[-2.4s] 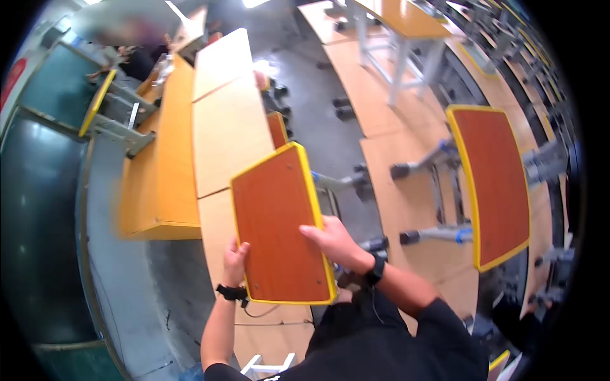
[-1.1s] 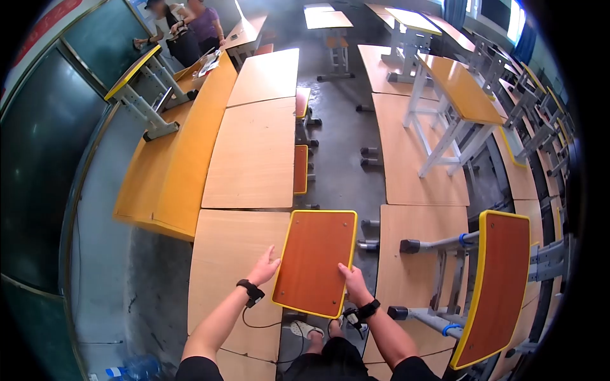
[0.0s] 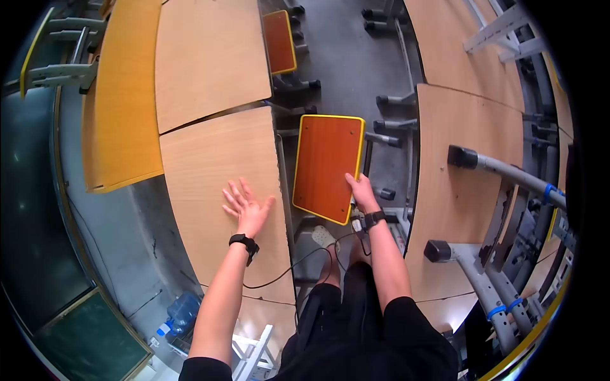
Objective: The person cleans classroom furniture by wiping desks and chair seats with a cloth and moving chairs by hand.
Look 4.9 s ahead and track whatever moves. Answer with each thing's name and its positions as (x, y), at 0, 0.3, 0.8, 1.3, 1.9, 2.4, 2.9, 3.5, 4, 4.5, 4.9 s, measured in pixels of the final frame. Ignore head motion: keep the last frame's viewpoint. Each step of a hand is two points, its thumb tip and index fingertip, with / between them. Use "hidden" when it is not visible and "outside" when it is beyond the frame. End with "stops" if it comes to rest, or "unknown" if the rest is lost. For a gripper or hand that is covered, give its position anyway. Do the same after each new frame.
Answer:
red-brown stool with yellow rim: (329, 168) (305, 173) (292, 186) (300, 186) (306, 204) stops
gray cleaning cloth: hidden hidden hidden hidden (328, 202) (233, 315) (207, 373) outside outside outside outside
right hand: (346, 174)/(344, 173) (320, 180)/(320, 178) (294, 189)/(293, 188) (308, 189)/(309, 187) (332, 215)/(328, 203) (257, 325)/(239, 319) (214, 377)/(195, 370) outside outside outside outside

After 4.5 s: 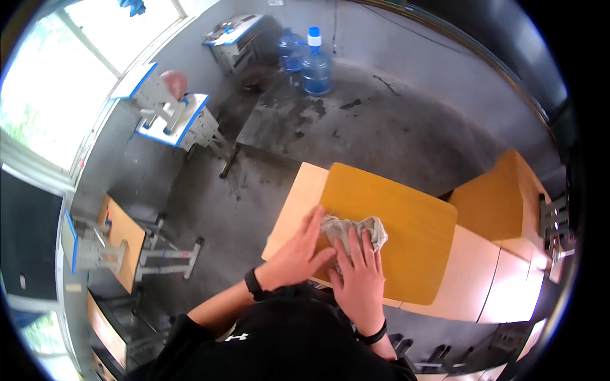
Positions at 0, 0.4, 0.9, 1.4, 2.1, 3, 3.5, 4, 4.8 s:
yellow wooden stool with white legs: (386, 231) (386, 231) (388, 238) (384, 239) (272, 311) (253, 314) (272, 308) (282, 305) (268, 292)
gray cleaning cloth: (355, 231) (349, 251) (367, 294) hidden hidden hidden hidden hidden hidden
left hand: (331, 251)/(320, 209) (303, 254)/(322, 216) (313, 250)/(331, 212) (299, 219)/(316, 179) (248, 234)/(262, 247) (218, 271)/(231, 270) (265, 269)/(275, 271) (332, 280)/(357, 267) (324, 271)/(351, 258)
right hand: (337, 271)/(341, 243) (343, 274)/(346, 262) (380, 290)/(386, 281) (372, 279)/(377, 268) (212, 340)/(235, 338) (211, 346)/(229, 341) (245, 334)/(259, 328) (261, 325)/(272, 319) (250, 307)/(259, 303)

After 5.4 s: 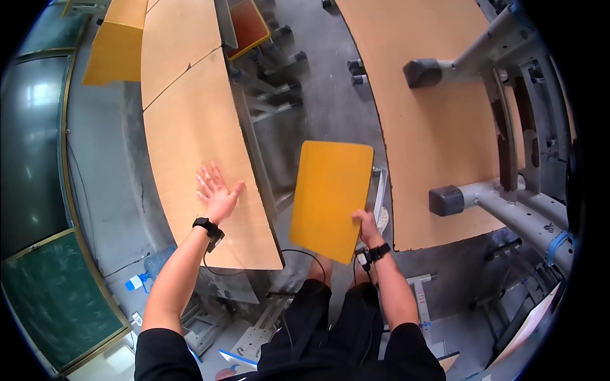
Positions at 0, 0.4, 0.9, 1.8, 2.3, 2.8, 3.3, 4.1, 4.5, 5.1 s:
yellow wooden stool with white legs: (331, 198) (292, 169) (272, 156) (272, 156) hidden hidden hidden (133, 203) hidden hidden
gray cleaning cloth: hidden hidden hidden hidden (340, 232) (333, 366) (324, 373) (466, 263) outside outside
left hand: (244, 184)/(211, 164) (244, 185)/(212, 164) (246, 187)/(212, 164) (246, 189)/(213, 165) (245, 187)/(214, 165) (263, 370)/(280, 343) outside/(332, 370) (394, 251)/(455, 205) outside unknown
right hand: (353, 214)/(347, 206) (309, 175)/(307, 167) (276, 157)/(271, 153) (281, 153)/(281, 152) (340, 233)/(340, 222) outside/(341, 369) outside/(334, 373) (433, 316)/(442, 271) (341, 17)/(358, 20) outside

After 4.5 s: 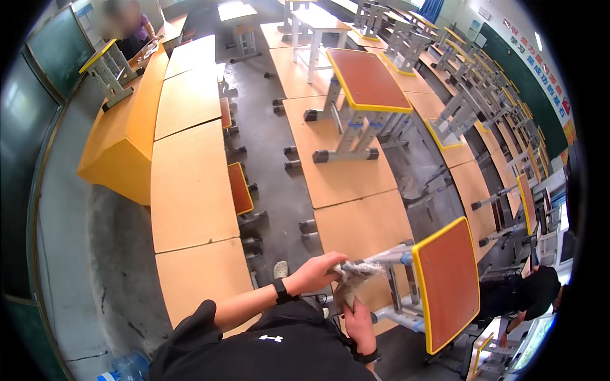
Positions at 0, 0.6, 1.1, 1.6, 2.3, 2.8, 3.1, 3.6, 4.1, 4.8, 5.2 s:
gray cleaning cloth: (353, 279) (311, 204) (283, 162) (277, 136) (262, 110) (281, 72) (262, 75) (281, 48) (267, 37) (269, 25) (273, 22)
left hand: (336, 276)/(348, 261) (287, 225)/(299, 206) (272, 184)/(275, 174) (246, 157)/(246, 153) (222, 143)/(218, 141) (233, 86)/(233, 87) (238, 61)/(239, 62) (231, 38)/(232, 39) outside outside outside
right hand: (343, 304)/(344, 297) (296, 226)/(287, 220) (281, 166)/(274, 168) (275, 138)/(275, 143) (268, 112)/(270, 113) (279, 75)/(286, 74) (263, 75)/(267, 75) (278, 50)/(283, 49) (262, 38)/(266, 39) (265, 25)/(268, 27) (270, 22)/(272, 24)

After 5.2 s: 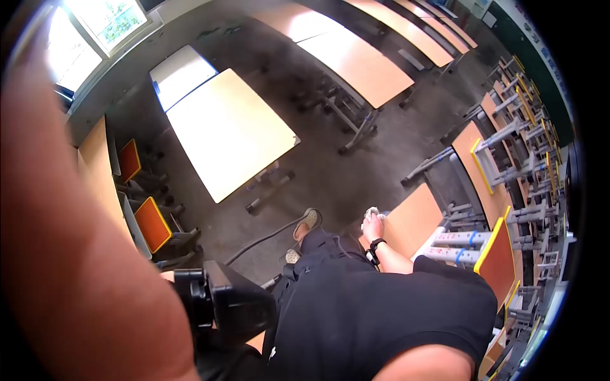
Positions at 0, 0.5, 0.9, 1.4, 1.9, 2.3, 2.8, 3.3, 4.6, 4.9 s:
gray cleaning cloth: (373, 214) (362, 151) (395, 138) (422, 179) (429, 199) (446, 188) (507, 226) (503, 228) (499, 232) (498, 236)
left hand: (199, 257)/(192, 228) outside outside (515, 77)/(522, 82) (543, 154)/(547, 162) (549, 173)/(552, 181) (553, 174)/(556, 183) (546, 152)/(550, 160) (548, 200)/(551, 208) (554, 192)/(558, 199)
right hand: (368, 218)/(370, 217) (365, 157)/(367, 153) (396, 144)/(398, 145) (420, 179)/(421, 183) (429, 192)/(424, 201) (447, 179)/(442, 188) (501, 216)/(507, 229) (498, 216)/(503, 230) (495, 215)/(500, 230) (495, 224)/(499, 236)

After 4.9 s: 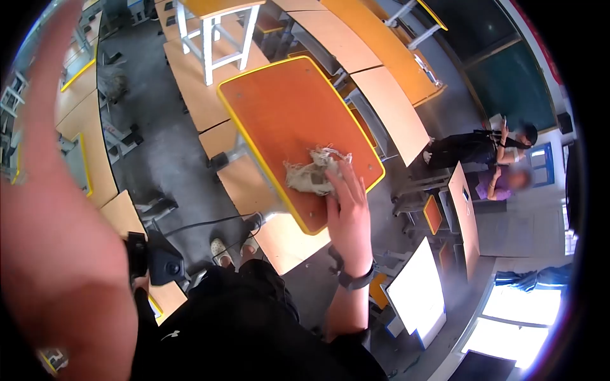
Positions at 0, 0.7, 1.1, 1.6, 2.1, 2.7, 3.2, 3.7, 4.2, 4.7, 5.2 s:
red-brown stool with yellow rim: (300, 138) (301, 137) (253, 186) (172, 229) (184, 222) (199, 217) (204, 207) (233, 198) (242, 198) hidden hidden
gray cleaning cloth: (316, 171) (354, 123) (315, 170) (214, 209) (223, 207) (270, 183) (314, 183) (313, 168) (226, 129) (285, 131) (322, 230)
left hand: (123, 236)/(140, 176) (282, 146)/(285, 134) (206, 209)/(218, 194) (123, 259)/(140, 242) (151, 240)/(161, 229) (180, 230)/(181, 222) (192, 217)/(192, 214) (231, 200)/(231, 195) (244, 200)/(243, 196) (202, 227)/(207, 227) (209, 229)/(214, 228)
right hand: (335, 196)/(333, 172) (358, 125)/(350, 128) (317, 187)/(315, 169) (220, 230)/(229, 208) (226, 220)/(229, 206) (274, 191)/(272, 177) (307, 192)/(322, 180) (311, 178)/(316, 165) (230, 140)/(227, 125) (278, 143)/(279, 132) (309, 241)/(316, 229)

